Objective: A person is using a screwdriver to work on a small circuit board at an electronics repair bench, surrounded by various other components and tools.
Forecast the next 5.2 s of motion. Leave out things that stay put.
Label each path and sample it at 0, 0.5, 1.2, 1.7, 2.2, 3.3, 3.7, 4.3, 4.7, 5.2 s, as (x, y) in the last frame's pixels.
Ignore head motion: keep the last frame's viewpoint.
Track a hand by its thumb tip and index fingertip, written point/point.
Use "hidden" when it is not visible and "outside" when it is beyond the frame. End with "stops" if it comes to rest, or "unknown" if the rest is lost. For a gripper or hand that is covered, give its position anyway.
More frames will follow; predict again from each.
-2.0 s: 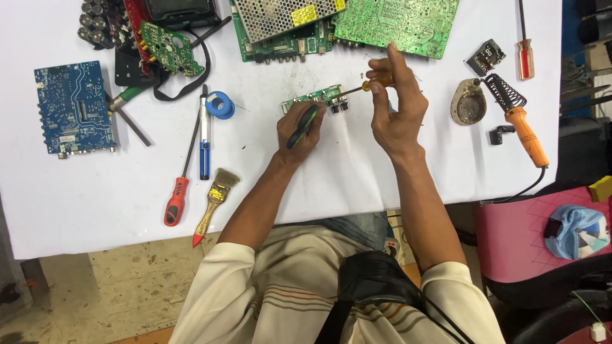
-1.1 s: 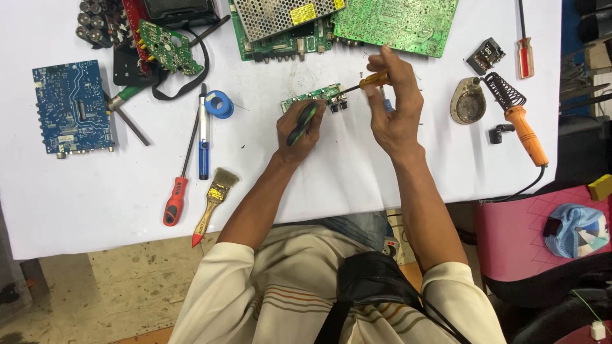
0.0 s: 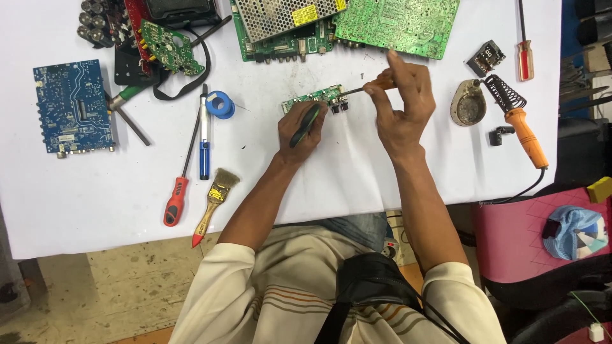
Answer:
amber-handled screwdriver: (374, 85) (374, 82) (373, 78) (367, 75) (369, 84) (363, 88) (364, 88) (359, 90) stops
green and black scissors: (305, 125) (305, 125) (305, 124) (306, 127) (290, 120) (286, 113) (286, 114) (292, 118) stops
left hand: (323, 110)/(322, 106) (322, 111)/(321, 106) (324, 110)/(320, 106) (322, 111)/(323, 108) (310, 107)/(312, 103) (306, 103)/(304, 102) stops
right hand: (369, 78)/(393, 56) (381, 75)/(399, 53) (375, 71)/(388, 50) (376, 73)/(384, 39) (370, 76)/(397, 46) (354, 86)/(374, 62) (362, 85)/(381, 64) (355, 87)/(364, 69) (356, 92)/(356, 72) (361, 88)/(364, 70)

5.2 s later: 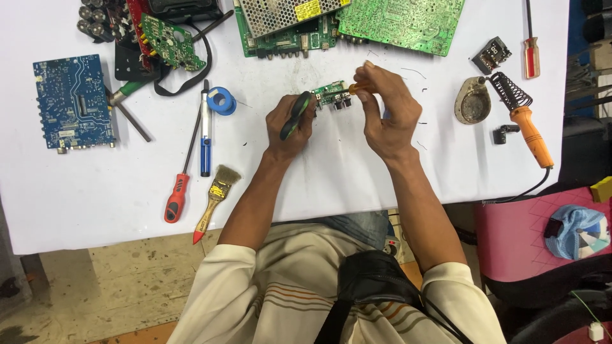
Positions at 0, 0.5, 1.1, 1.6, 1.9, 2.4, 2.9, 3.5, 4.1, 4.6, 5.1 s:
amber-handled screwdriver: (358, 88) (359, 87) (356, 81) (356, 83) (354, 81) (352, 80) (349, 85) (347, 83) (358, 81) (356, 74) (353, 70)
green and black scissors: (295, 115) (297, 115) (295, 114) (293, 112) (291, 110) (291, 110) (281, 103) (282, 107) (271, 127) (265, 129) (264, 133)
left hand: (313, 102)/(308, 101) (314, 101)/(311, 101) (314, 100)/(309, 101) (312, 100)/(305, 103) (310, 99)/(304, 103) (310, 98)/(303, 107) (301, 98)/(298, 95) (303, 100)/(297, 102) (294, 109)/(295, 108) (288, 107)/(291, 110) (284, 110)/(288, 109)
right hand: (364, 86)/(368, 67) (366, 85)/(369, 65) (354, 78)/(365, 54) (366, 76)/(365, 56) (353, 73)/(361, 55) (359, 76)/(364, 47) (354, 86)/(359, 65) (354, 83)/(360, 51) (351, 81)/(376, 53) (352, 79)/(369, 53) (349, 75)/(365, 45)

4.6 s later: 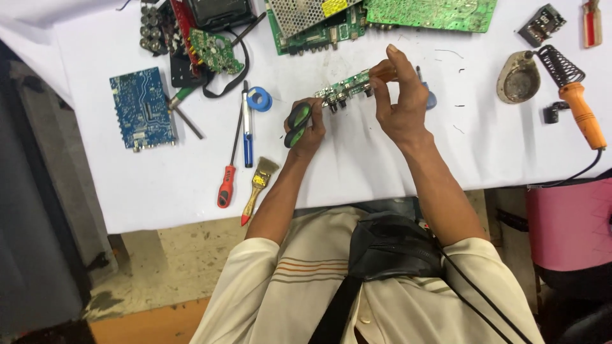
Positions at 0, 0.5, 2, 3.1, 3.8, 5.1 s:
amber-handled screwdriver: (380, 72) (376, 68) (388, 79) (400, 83) (395, 97) (399, 73)
right hand: (377, 75)/(391, 52) (373, 73)/(386, 46) (399, 80)/(403, 51) (411, 81)/(420, 61) (398, 96)/(407, 76) (405, 62)/(414, 48)

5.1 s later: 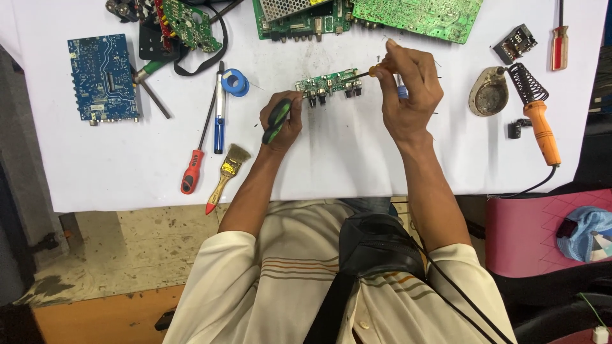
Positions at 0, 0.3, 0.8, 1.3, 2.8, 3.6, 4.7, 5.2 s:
amber-handled screwdriver: (377, 71) (379, 74) (380, 73) (374, 75) (362, 79) (362, 76) (354, 70) (352, 71)
green and black scissors: (276, 120) (282, 115) (292, 105) (292, 116) (295, 111) (295, 112) (275, 102) (282, 82)
left hand: (297, 100)/(300, 98) (307, 97)/(308, 96) (317, 91)/(317, 90) (313, 96)/(318, 94) (314, 92)/(318, 94) (315, 94)/(319, 94) (300, 88)/(305, 91) (306, 83)/(308, 79)
right hand: (384, 61)/(392, 46) (390, 64)/(398, 50) (390, 66)/(396, 47) (384, 69)/(393, 49) (360, 77)/(365, 61) (372, 70)/(376, 46) (352, 66)/(367, 40) (355, 66)/(363, 42)

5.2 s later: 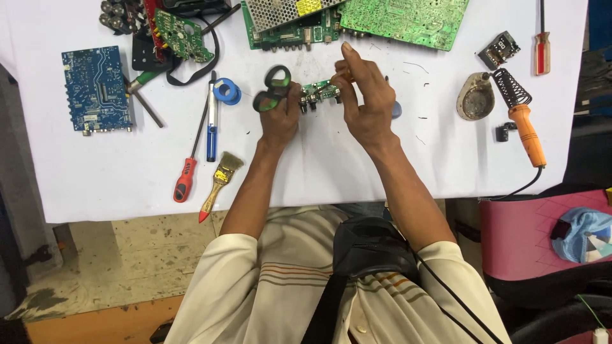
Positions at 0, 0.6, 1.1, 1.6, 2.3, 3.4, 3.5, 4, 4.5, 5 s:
green and black scissors: (273, 90) (265, 87) (273, 81) (272, 76) (268, 77) (266, 96) (262, 94) (265, 89) (262, 95) (264, 99)
left hand: (296, 90)/(298, 86) (293, 90)/(293, 84) (294, 86)/(294, 86) (288, 88)/(295, 79) (283, 88)/(289, 81) (284, 100)/(285, 90) stops

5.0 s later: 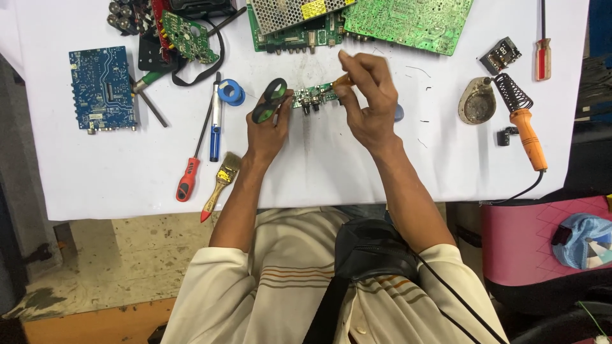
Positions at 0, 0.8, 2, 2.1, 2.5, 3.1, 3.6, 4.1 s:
right hand: (342, 80)/(344, 58) (332, 84)/(334, 66) (344, 78)/(357, 52) (343, 78)/(355, 50) (340, 78)/(343, 53) (343, 75)/(358, 50) (343, 75)/(351, 49) (345, 73)/(344, 45)

